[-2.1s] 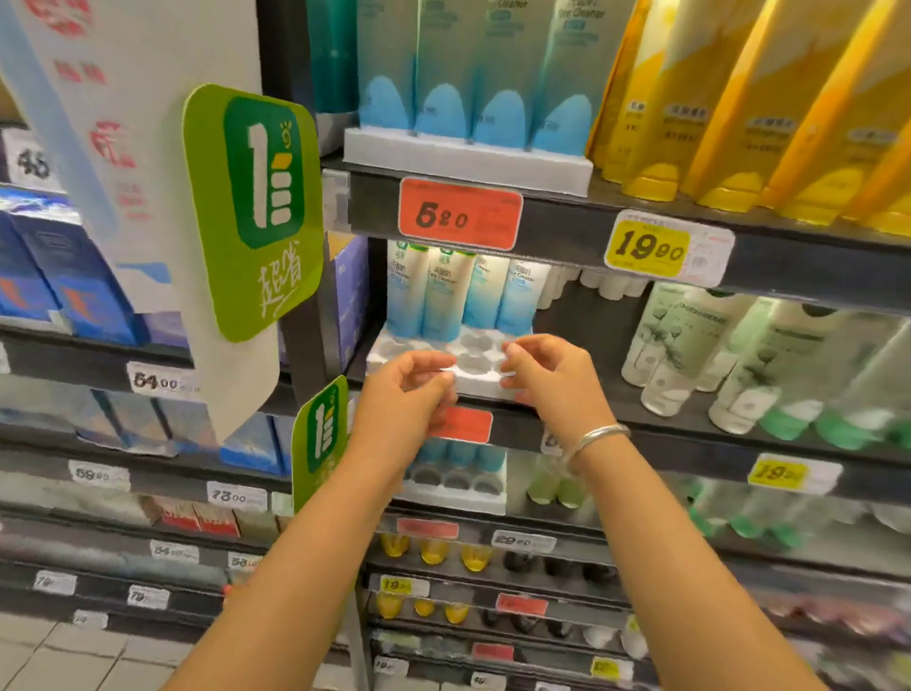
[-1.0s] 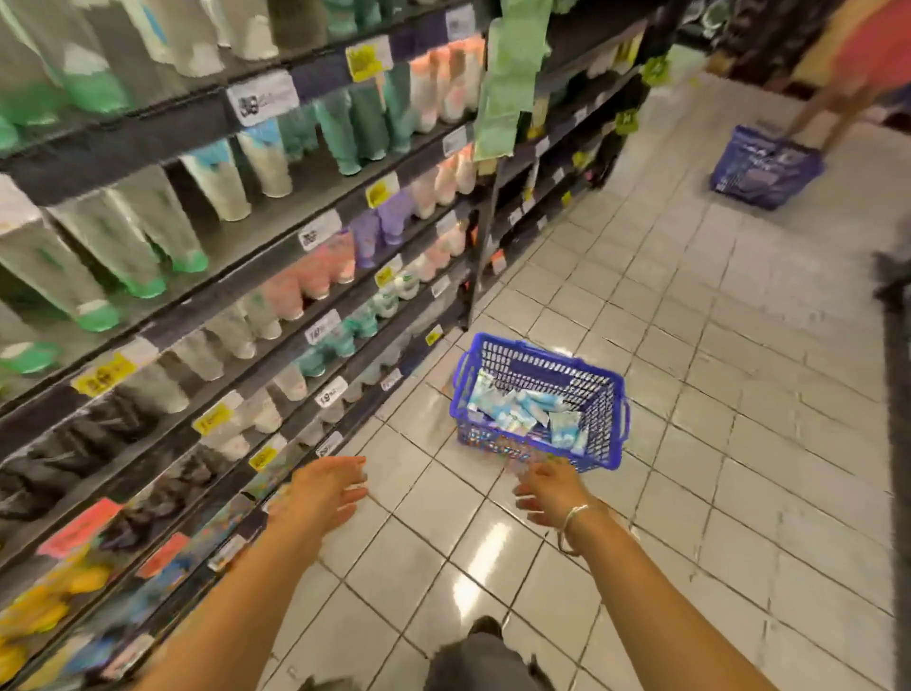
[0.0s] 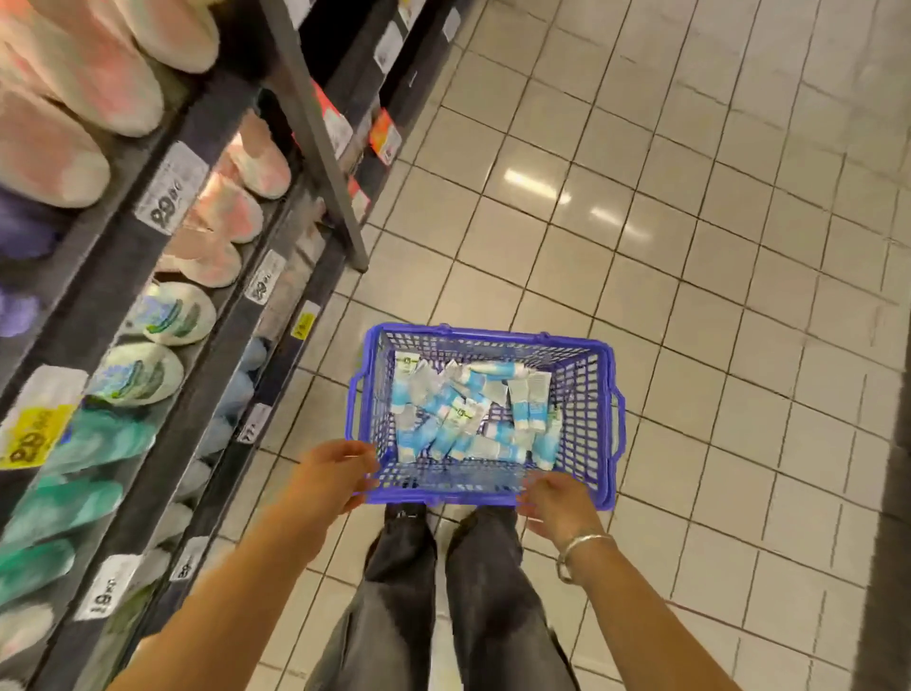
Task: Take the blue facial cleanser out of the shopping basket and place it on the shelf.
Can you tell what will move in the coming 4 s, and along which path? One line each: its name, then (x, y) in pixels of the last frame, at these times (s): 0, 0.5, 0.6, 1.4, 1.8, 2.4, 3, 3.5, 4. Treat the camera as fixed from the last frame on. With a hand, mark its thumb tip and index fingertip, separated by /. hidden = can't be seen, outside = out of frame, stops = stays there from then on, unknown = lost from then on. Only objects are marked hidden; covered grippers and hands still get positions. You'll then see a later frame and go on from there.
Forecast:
blue and white facial cleanser tube: (454, 426) (454, 426) (454, 426) (447, 430) (440, 424) (411, 357) (148, 404) hidden hidden
blue and white facial cleanser tube: (471, 427) (471, 427) (471, 427) (464, 430) (478, 433) (497, 365) (437, 284) outside hidden
left hand: (375, 459)/(381, 453) (418, 412)/(421, 408) (423, 416)/(426, 413) (450, 442)/(439, 428) (446, 428)/(441, 422) (422, 362)/(418, 358) (137, 399)/(183, 362) unknown
right hand: (529, 482)/(521, 485) (483, 411)/(481, 421) (473, 419)/(471, 422) (458, 431)/(460, 422) (476, 422)/(472, 421) (499, 344)/(478, 348) (454, 256)/(381, 286) outside unknown

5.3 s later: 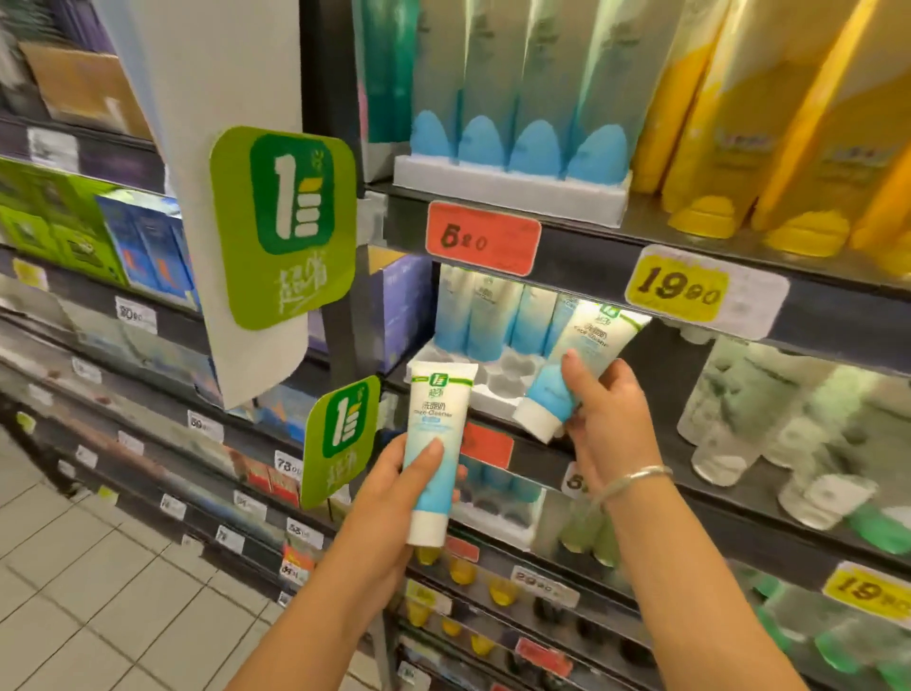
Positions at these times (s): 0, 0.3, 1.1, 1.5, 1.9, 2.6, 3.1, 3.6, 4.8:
blue and white facial cleanser tube: (434, 450) (436, 396) (428, 368) (448, 363) (530, 362) (582, 327) (561, 314) (520, 267) hidden
blue and white facial cleanser tube: (578, 368) (546, 327) (524, 315) (512, 303) (512, 303) (512, 303) (512, 303) (512, 303) hidden
left hand: (444, 451)/(451, 431) (443, 397)/(457, 384) (437, 373)/(453, 359) (458, 370)/(475, 359) (544, 380)/(534, 364) (462, 378)/(473, 372) (457, 391)/(467, 387) (466, 472)/(475, 470) outside
right hand: (561, 355)/(566, 344) (542, 310)/(572, 299) (520, 318)/(545, 312) (533, 317)/(537, 314) (538, 351)/(540, 336) (590, 313)/(604, 332) (561, 290)/(580, 303) (568, 452)/(558, 454) unknown

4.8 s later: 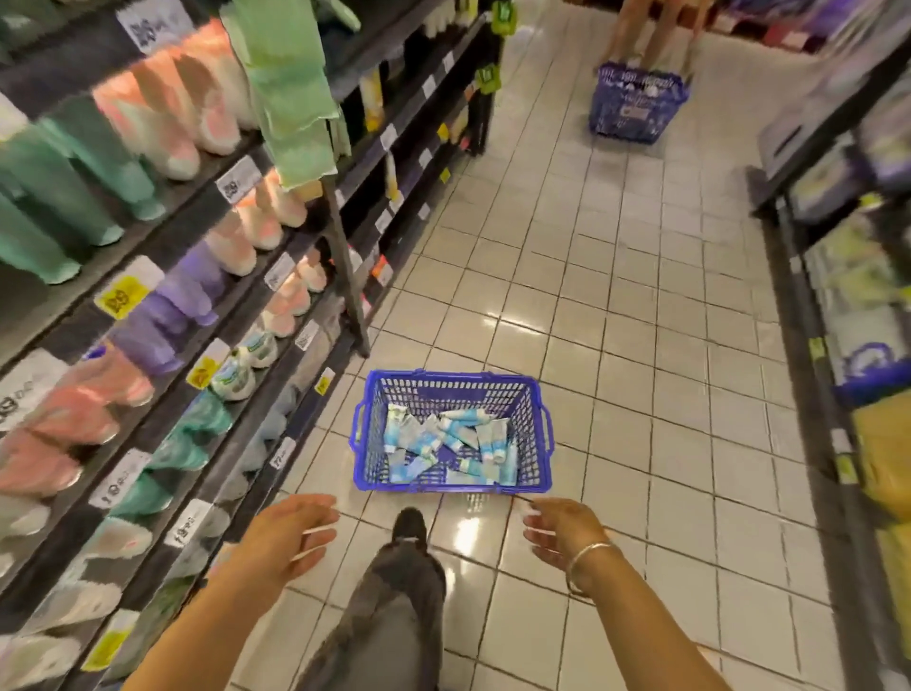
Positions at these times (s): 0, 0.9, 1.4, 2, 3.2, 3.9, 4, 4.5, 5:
blue and white facial cleanser tube: (397, 464) (397, 464) (414, 470) (415, 485) (434, 418) (344, 335) (316, 349) (94, 540) outside
blue and white facial cleanser tube: (420, 464) (420, 464) (420, 464) (445, 471) (489, 399) (425, 275) (398, 279) (195, 361) outside
left hand: (324, 503)/(335, 500) (425, 403)/(428, 398) (431, 455)/(414, 455) (429, 457)/(421, 457) (442, 388)/(435, 392) (347, 292)/(366, 291) (314, 300)/(344, 298) (54, 516)/(64, 500) unknown
right hand: (531, 502)/(527, 506) (515, 419)/(513, 410) (466, 466)/(463, 462) (444, 461)/(446, 462) (477, 392)/(479, 392) (409, 261)/(409, 265) (383, 265)/(385, 266) (146, 367)/(146, 369) outside

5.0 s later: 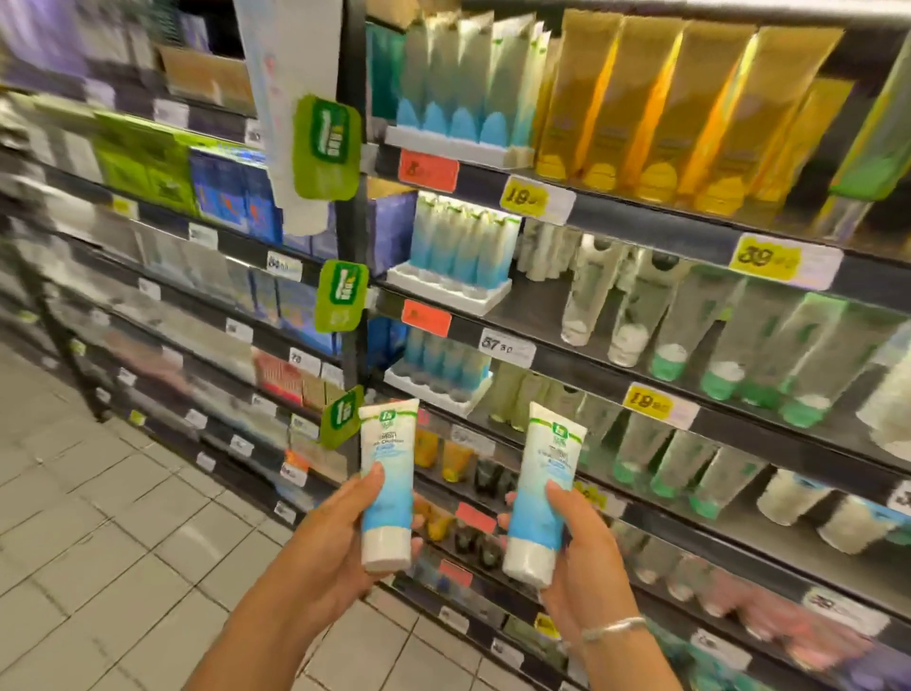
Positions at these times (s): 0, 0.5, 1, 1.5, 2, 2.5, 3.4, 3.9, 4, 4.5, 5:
blue and white facial cleanser tube: (387, 483) (344, 385) (350, 309) (339, 284) (326, 257) (354, 261) (412, 227) (414, 234) (415, 237) (407, 226) (369, 189)
blue and white facial cleanser tube: (542, 493) (469, 361) (421, 263) (408, 243) (409, 242) (402, 243) stops
left hand: (385, 467)/(407, 472) (342, 377)/(360, 377) (352, 305)/(364, 299) (339, 282)/(354, 278) (326, 257)/(342, 253) (357, 263)/(375, 260) (411, 248)/(410, 220) (401, 247)/(405, 229) (400, 248)/(405, 230) (395, 254)/(400, 241) (396, 307)/(403, 301)
right hand: (537, 483)/(522, 476) (454, 345)/(448, 336) (408, 252)/(409, 243) (389, 234)/(398, 218) (383, 240)/(396, 231) (390, 226)/(381, 237) (413, 220)/(417, 212) (413, 209)/(423, 223) (411, 214)/(425, 231) (407, 220)/(418, 223) (443, 314)/(433, 316)

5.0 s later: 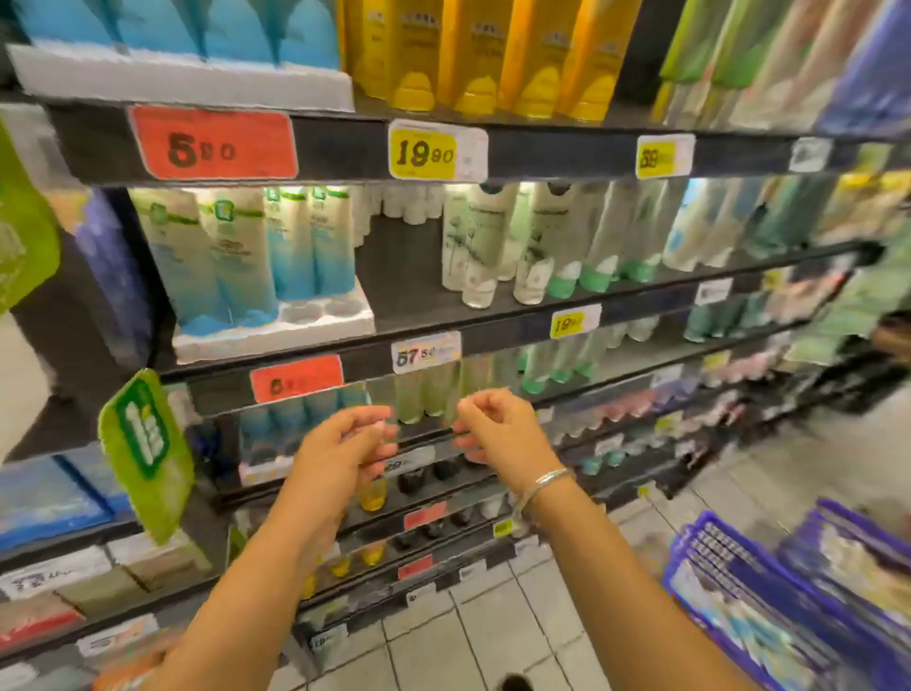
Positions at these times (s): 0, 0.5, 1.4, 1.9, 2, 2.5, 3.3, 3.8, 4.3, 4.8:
blue and white facial cleanser tube: hidden hidden outside outside outside outside outside (876, 637) outside (909, 550)
left hand: (384, 427)/(395, 415) (596, 608)/(608, 602) outside (841, 663)/(863, 666) (827, 679)/(841, 689) outside/(736, 690) outside outside/(881, 649) outside outside
right hand: (458, 404)/(460, 418) outside outside outside outside outside outside outside outside outside

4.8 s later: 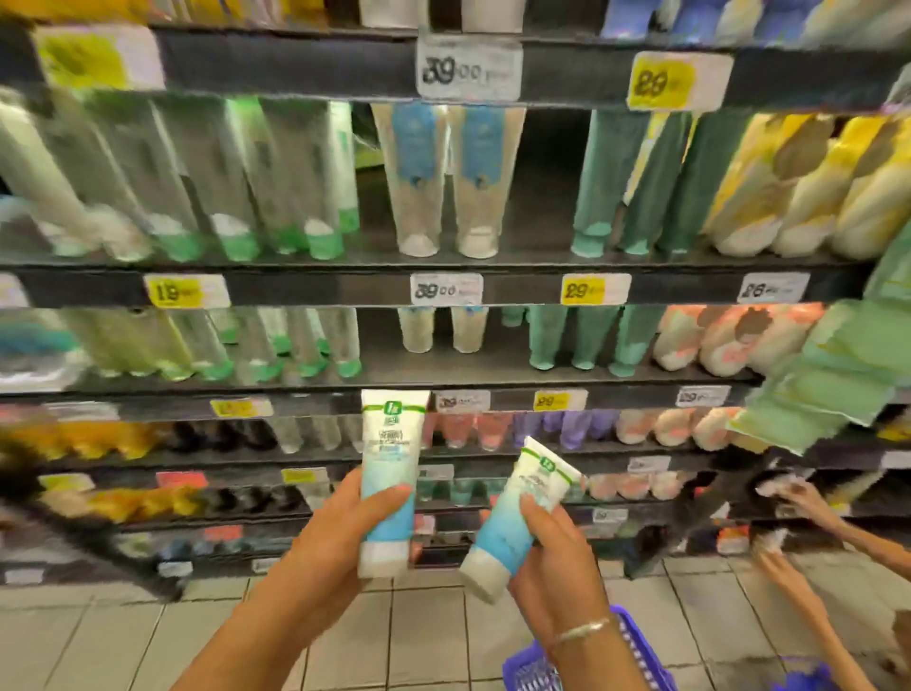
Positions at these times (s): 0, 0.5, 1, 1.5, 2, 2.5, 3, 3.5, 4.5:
blue and white facial cleanser tube: (390, 480) outside outside outside outside outside outside outside outside
blue and white facial cleanser tube: (518, 517) (188, 465) outside outside outside outside outside outside outside
left hand: (409, 501)/(412, 477) outside/(11, 449) outside outside outside outside outside outside outside
right hand: (521, 496)/(509, 484) (183, 437)/(174, 425) outside outside outside outside outside outside outside

